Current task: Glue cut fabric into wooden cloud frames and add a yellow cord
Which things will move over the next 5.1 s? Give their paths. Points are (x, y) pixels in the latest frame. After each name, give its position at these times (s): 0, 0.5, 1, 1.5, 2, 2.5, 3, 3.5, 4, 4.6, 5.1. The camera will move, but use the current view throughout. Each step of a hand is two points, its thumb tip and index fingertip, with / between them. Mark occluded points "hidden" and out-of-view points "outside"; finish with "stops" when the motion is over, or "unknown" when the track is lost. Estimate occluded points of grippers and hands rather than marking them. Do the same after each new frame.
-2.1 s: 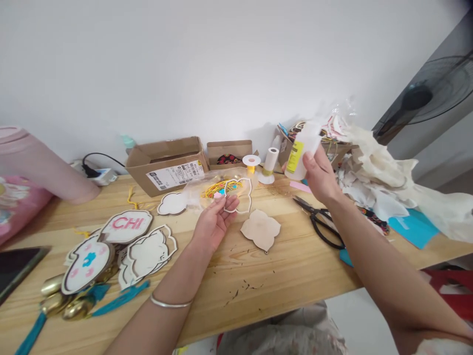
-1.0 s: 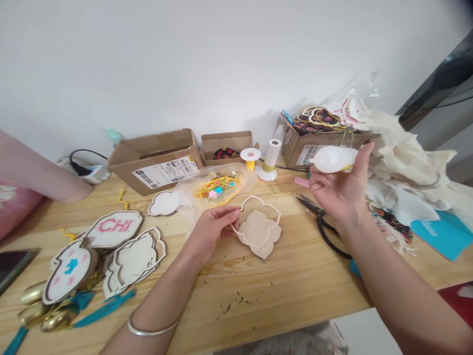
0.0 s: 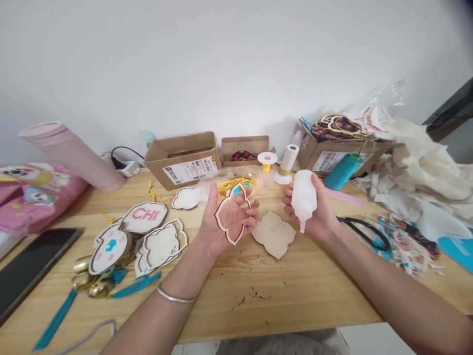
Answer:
white glue bottle with yellow label: (304, 195) (282, 223) (292, 213) (290, 212) (332, 167) (290, 132) (289, 134) (284, 138) (282, 138) (279, 140) (274, 143)
thin wooden cloud outline frame: (234, 216) (242, 219) (256, 212) (258, 216) (252, 202) stops
left hand: (216, 182)/(249, 190) (250, 183)/(270, 198) (242, 183)/(275, 190) (242, 193)/(273, 194) (236, 188)/(264, 190) stops
right hand: (312, 172)/(294, 187) (282, 210)/(267, 210) (291, 196)/(280, 201) (288, 195)/(279, 202) (354, 152)/(324, 156) (266, 147)/(280, 138) (269, 141)/(279, 134) (258, 151)/(272, 142) (257, 150)/(270, 142) (254, 153)/(268, 143) (251, 155)/(267, 148)

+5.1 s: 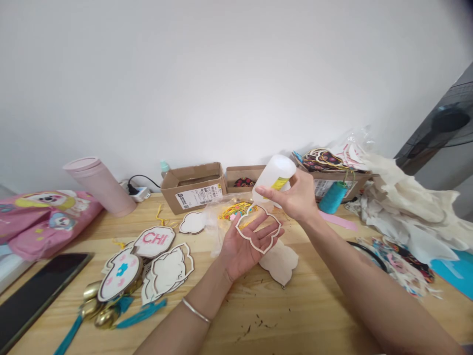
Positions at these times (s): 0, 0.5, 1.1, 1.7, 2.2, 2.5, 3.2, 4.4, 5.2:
white glue bottle with yellow label: (273, 177) (271, 180) (267, 184) (266, 185) (280, 174) (277, 176) (281, 175) (279, 177) (278, 179)
right hand: (257, 186)/(268, 180) (254, 189)/(267, 183) (250, 198)/(261, 187) (250, 199)/(262, 188) (262, 184)/(273, 175) (260, 187)/(271, 175) (261, 188)/(272, 174) (259, 192)/(272, 183) (260, 193)/(275, 186)

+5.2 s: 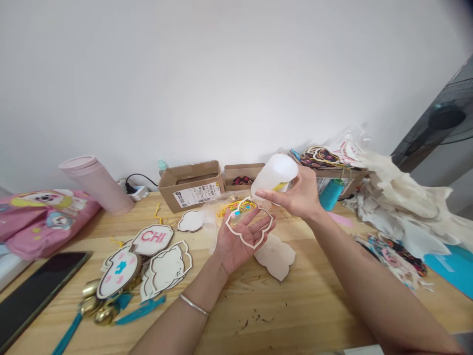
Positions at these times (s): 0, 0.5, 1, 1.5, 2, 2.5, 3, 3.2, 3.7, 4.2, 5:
white glue bottle with yellow label: (274, 177) (275, 178) (274, 178) (281, 171) (267, 182) (262, 189) (261, 190) (263, 187) (258, 192) (255, 196) (254, 198)
right hand: (257, 191)/(271, 183) (257, 194)/(273, 185) (259, 195)/(274, 186) (260, 187)/(274, 176) (247, 199)/(260, 189) (243, 207)/(257, 197) (242, 208)/(254, 194) (243, 205)/(256, 192) (238, 210)/(253, 195) (236, 216)/(251, 203) (235, 223)/(250, 207)

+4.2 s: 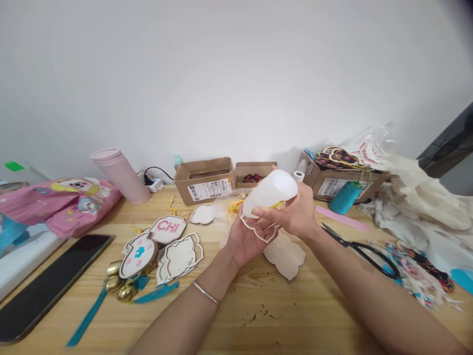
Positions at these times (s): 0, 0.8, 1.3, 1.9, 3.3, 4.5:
white glue bottle with yellow label: (271, 192) (269, 195) (268, 197) (270, 197) (270, 202) (307, 219)
thin wooden cloud outline frame: (260, 220) (259, 219) (257, 218) (255, 217) (250, 211) (244, 208)
left hand: (248, 203)/(273, 205) (245, 203)/(269, 204) (246, 203)/(268, 201) (242, 202)/(266, 198) (237, 200)/(261, 196) (225, 197)/(252, 193)
right hand: (251, 211)/(266, 200) (251, 217)/(264, 203) (251, 224)/(263, 205) (253, 224)/(264, 205) (256, 228)/(267, 214) (285, 231)/(295, 200)

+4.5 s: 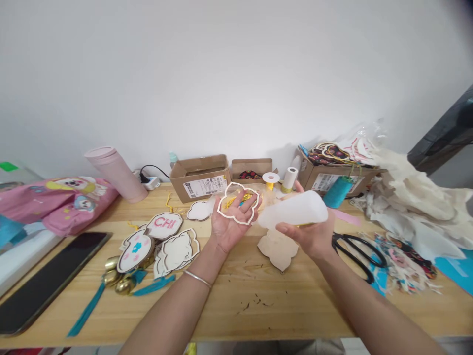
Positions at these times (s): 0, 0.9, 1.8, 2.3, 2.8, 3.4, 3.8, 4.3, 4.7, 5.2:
white glue bottle with yellow label: (295, 211) (297, 216) (298, 214) (301, 209) (294, 212) (299, 207) (295, 211) (303, 206) stops
thin wooden cloud outline frame: (238, 203) (244, 205) (246, 206) (246, 206) (244, 206) (248, 208) stops
left hand: (219, 193)/(246, 188) (225, 194)/(251, 190) (230, 196)/(252, 192) (230, 196)/(251, 192) (231, 196)/(250, 194) (232, 196)/(252, 194) stops
right hand: (274, 223)/(284, 193) (273, 229)/(286, 215) (278, 223)/(290, 205) (281, 215)/(296, 191) (277, 219)/(291, 190) (280, 216)/(298, 186) (276, 221)/(289, 193) (284, 215)/(304, 181) (284, 214)/(305, 182) (287, 211)/(307, 183)

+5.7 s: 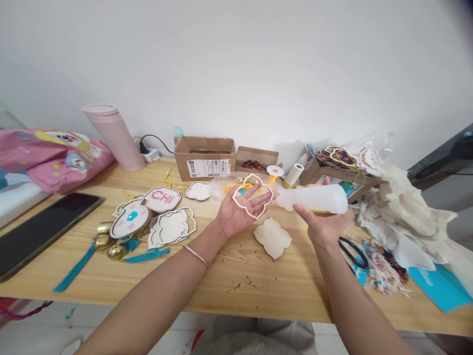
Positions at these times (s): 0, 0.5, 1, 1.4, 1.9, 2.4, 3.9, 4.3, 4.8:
white glue bottle with yellow label: (313, 199) (311, 201) (320, 197) (324, 195) (324, 196) (325, 196) (328, 188) (326, 191) (323, 195)
thin wooden cloud outline frame: (253, 195) (254, 196) (255, 197) (256, 198) (258, 201) (261, 205) (257, 200) (257, 199) (265, 205)
left hand: (241, 182)/(261, 183) (241, 182)/(261, 183) (242, 183)/(263, 185) (245, 184)/(266, 187) (246, 184)/(268, 189) (250, 188)/(272, 192) (247, 184)/(267, 189) (247, 183)/(265, 189) (262, 193)/(272, 195)
right hand: (294, 202)/(318, 178) (291, 204)/(315, 178) (299, 200)/(320, 179) (303, 197)/(325, 178) (303, 198)/(317, 186) (301, 199)/(329, 176) (310, 191)/(314, 181) (306, 201)/(305, 211) (281, 226)/(275, 201)

